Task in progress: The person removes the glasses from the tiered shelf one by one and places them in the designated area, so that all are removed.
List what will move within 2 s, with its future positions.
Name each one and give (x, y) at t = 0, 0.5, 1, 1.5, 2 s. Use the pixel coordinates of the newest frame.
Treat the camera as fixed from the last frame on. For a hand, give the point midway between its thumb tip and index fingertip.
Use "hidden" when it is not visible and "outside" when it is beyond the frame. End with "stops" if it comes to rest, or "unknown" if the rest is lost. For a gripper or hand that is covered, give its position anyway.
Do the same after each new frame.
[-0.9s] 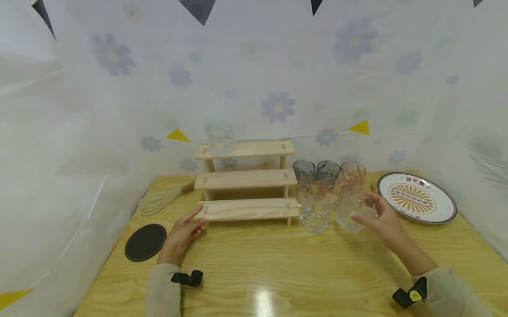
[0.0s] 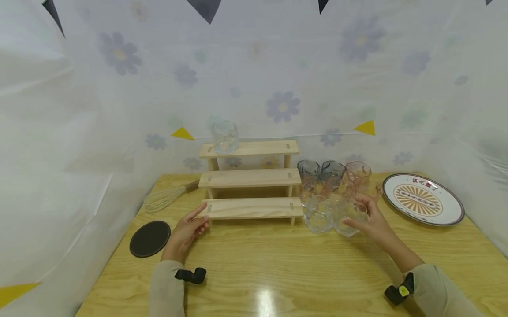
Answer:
right hand: (352, 207) (352, 209) (359, 202) (343, 172) unknown

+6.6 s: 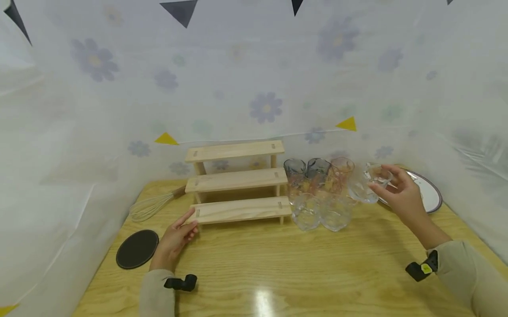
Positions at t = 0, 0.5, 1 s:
clear textured glass: (366, 183) (374, 205) hidden
right hand: (377, 175) (384, 200) unknown

